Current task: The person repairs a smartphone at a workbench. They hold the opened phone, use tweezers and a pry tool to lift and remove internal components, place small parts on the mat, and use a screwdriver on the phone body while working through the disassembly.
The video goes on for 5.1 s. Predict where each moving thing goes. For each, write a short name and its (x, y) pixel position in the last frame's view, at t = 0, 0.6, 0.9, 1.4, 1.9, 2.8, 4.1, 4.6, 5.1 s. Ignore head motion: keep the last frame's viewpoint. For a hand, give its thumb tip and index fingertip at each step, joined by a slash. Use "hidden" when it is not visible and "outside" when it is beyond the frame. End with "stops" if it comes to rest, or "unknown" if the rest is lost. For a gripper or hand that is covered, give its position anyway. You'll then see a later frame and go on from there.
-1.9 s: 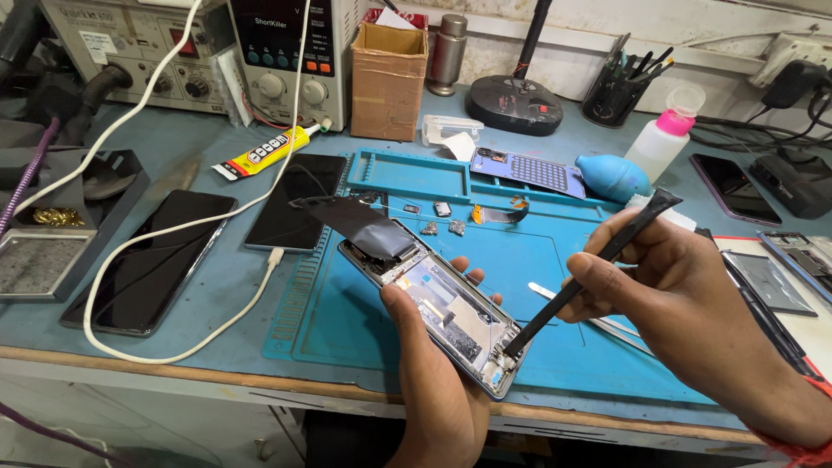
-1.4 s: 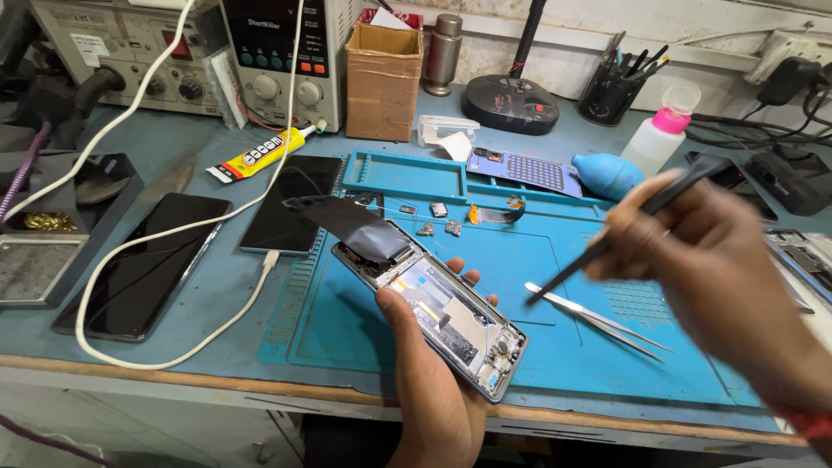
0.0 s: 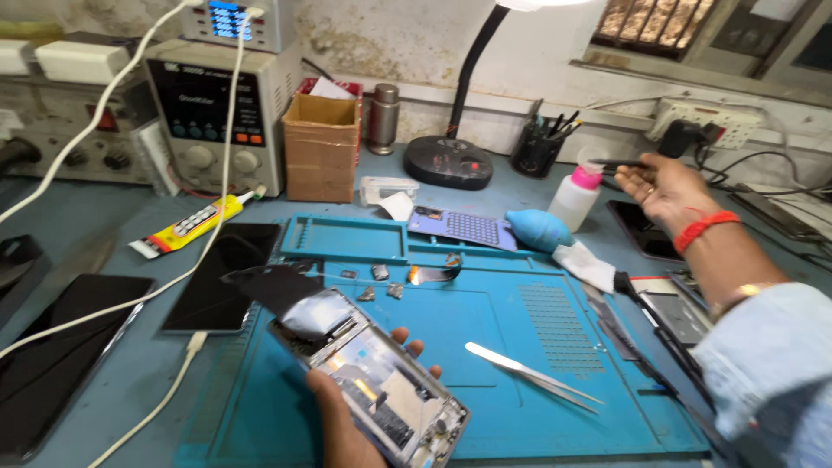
opened smartphone with black flap: (370, 383) (381, 379) stops
black plastic pry tool: (627, 164) (507, 318) (503, 327) (507, 319) (511, 315) (507, 320) (513, 323) (513, 325) (583, 274)
left hand: (301, 365)/(357, 323) (311, 367)/(366, 321) (321, 364)/(375, 316) (321, 367)/(378, 318) (319, 370)/(371, 318) (316, 368)/(373, 318) (319, 371)/(375, 316) (321, 373)/(382, 317) (317, 366)/(374, 312)
right hand: (633, 127)/(624, 136) (519, 283)/(513, 287) (510, 301)/(509, 310) (507, 307)/(512, 305) (510, 306)/(517, 305) (505, 311)/(512, 310) (509, 313)/(516, 308) (510, 315)/(516, 312) (584, 250)/(558, 241)

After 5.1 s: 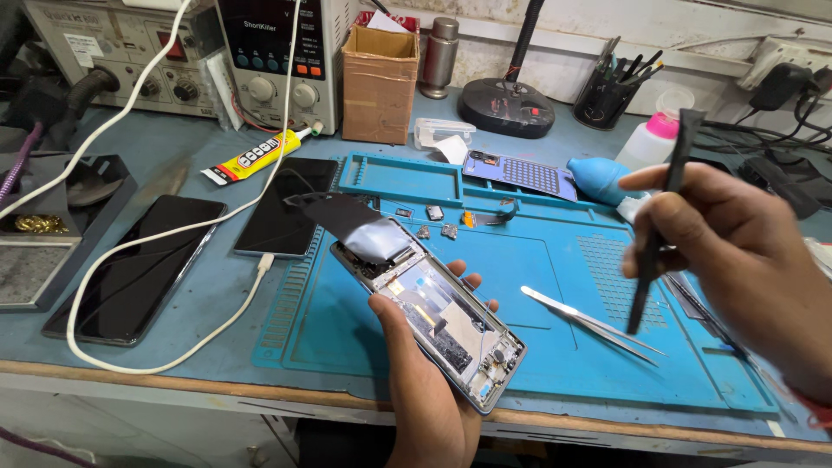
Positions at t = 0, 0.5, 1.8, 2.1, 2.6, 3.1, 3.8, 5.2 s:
opened smartphone with black flap: (430, 317) (439, 309) (429, 285) (447, 284) (453, 283) (463, 287) (461, 307) (500, 320)
black plastic pry tool: (660, 224) (593, 293) (565, 294) stops
silver tweezers: (590, 322) (590, 322) (596, 267) (613, 275) (631, 281) (629, 284) (579, 311) (617, 325)
black precision screwdriver: (752, 319) (752, 319) (752, 319) (752, 319) (752, 319) (752, 319) (752, 319) (804, 286)
left hand: (367, 300)/(422, 258) (372, 290)/(443, 252) (375, 250)/(445, 231) (390, 246)/(467, 239) (395, 245)/(474, 237) (400, 245)/(486, 239) (399, 285)/(437, 247) (490, 359)/(497, 268)
right hand: (657, 204)/(626, 195) (574, 303)/(574, 276) (587, 266)/(595, 267) (579, 281)/(593, 262) (599, 277)/(590, 269) (600, 279)/(589, 270) (558, 313)/(567, 304) (777, 283)/(782, 272)

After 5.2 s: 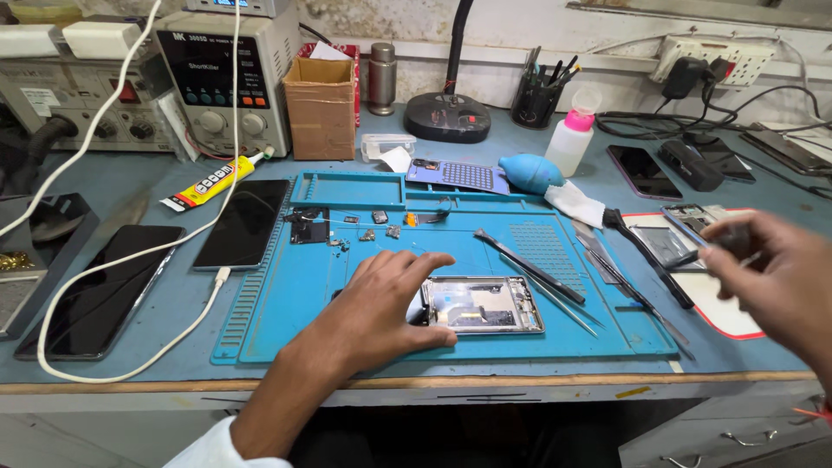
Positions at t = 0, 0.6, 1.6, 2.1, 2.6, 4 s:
black precision screwdriver: (712, 246) (631, 267) (576, 278) (561, 283) (559, 288) (553, 287)
left hand: (448, 343)/(449, 260) (442, 357)/(438, 270) (442, 357)/(437, 268) (434, 354)/(425, 268) (429, 352)/(418, 268) (437, 352)/(424, 269)
right hand: (697, 247)/(702, 237) (642, 273)/(673, 204) (580, 288)/(587, 221) (541, 297)/(550, 227) (536, 299)/(536, 236) (540, 305)/(520, 234)

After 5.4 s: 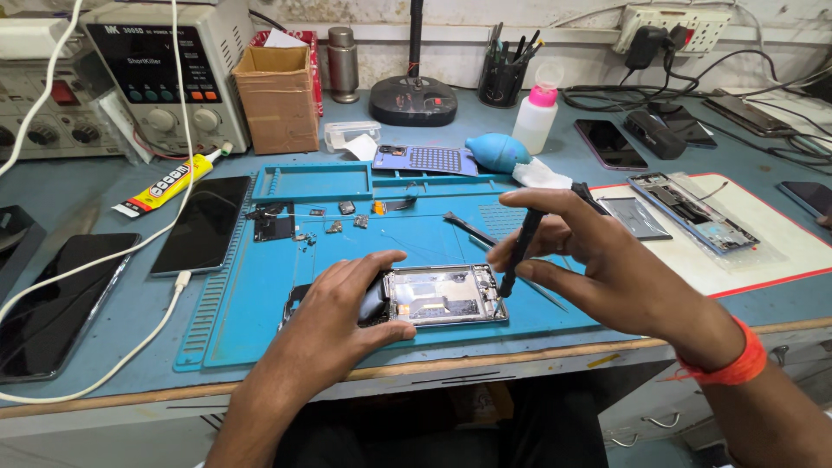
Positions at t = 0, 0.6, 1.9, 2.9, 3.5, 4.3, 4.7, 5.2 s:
black precision screwdriver: (520, 252) (519, 254) (520, 251) (481, 233) (575, 231) (570, 238) (570, 244) (556, 246)
left hand: (417, 337)/(403, 254) (417, 335)/(403, 255) (415, 337)/(401, 256) (438, 311)/(424, 299) (328, 268)/(317, 262) (269, 224)/(263, 222) (402, 317)/(393, 267) (479, 329)/(471, 266)
right hand: (519, 278)/(503, 202) (517, 278)/(505, 201) (520, 277)/(512, 195) (477, 258)/(501, 175) (560, 241)/(616, 183) (556, 248)/(609, 198) (568, 242)/(608, 191) (557, 237)/(581, 190)

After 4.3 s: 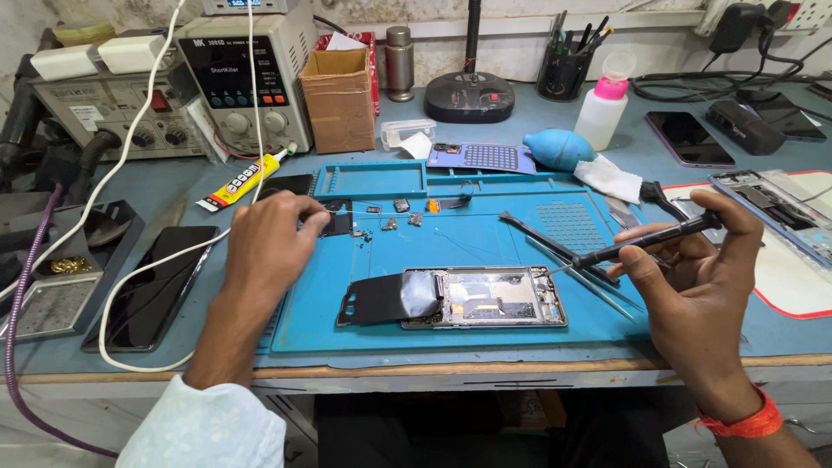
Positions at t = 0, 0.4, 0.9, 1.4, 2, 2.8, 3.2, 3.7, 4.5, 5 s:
black precision screwdriver: (641, 243) (641, 250) (624, 251) (621, 253) (620, 253) (633, 248) (631, 249) (631, 251) (656, 239) (594, 245)
left hand: (326, 220)/(321, 218) (452, 318)/(444, 267) (534, 336)/(526, 269) (526, 301)/(534, 289) (530, 291)/(531, 291) (366, 142)/(369, 130) (387, 190)/(392, 187) (398, 192)/(427, 172) (418, 339)/(418, 268) (425, 339)/(416, 266)
right hand: (624, 254)/(691, 199) (638, 247)/(689, 191) (625, 242)/(655, 190) (624, 243)/(658, 191) (621, 242)/(650, 192) (638, 236)/(675, 188) (633, 239)/(670, 191) (633, 239)/(670, 191) (643, 236)/(665, 222) (599, 255)/(584, 240)

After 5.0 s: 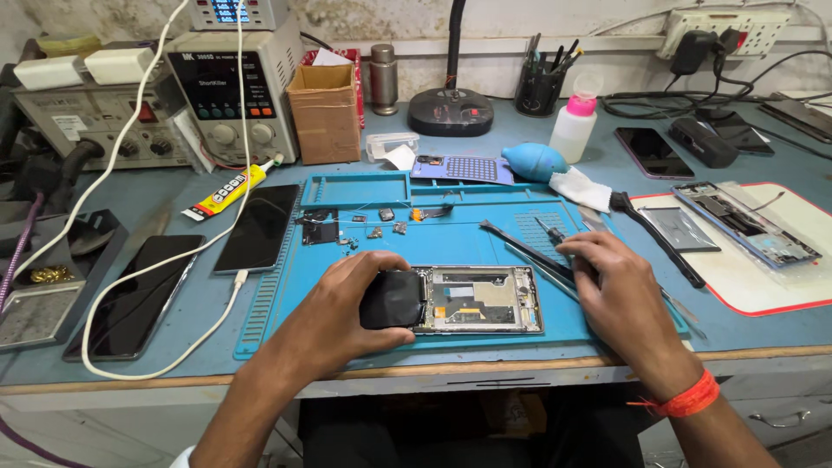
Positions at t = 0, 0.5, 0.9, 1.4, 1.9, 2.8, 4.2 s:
opened smartphone with black flap: (455, 300) (447, 298) (450, 295) (452, 295) (455, 295) (471, 278) (452, 229)
left hand: (410, 343)/(400, 272) (413, 341)/(396, 262) (415, 340)/(398, 262) (417, 339)/(398, 270) (414, 338)/(395, 266) (404, 291)/(371, 217) (459, 261)/(452, 233)
right hand: (574, 260)/(560, 246) (453, 317)/(467, 304) (439, 307)/(454, 305) (448, 304)/(463, 306) (495, 292)/(506, 290) (528, 247)/(505, 260) (504, 257)/(502, 237)

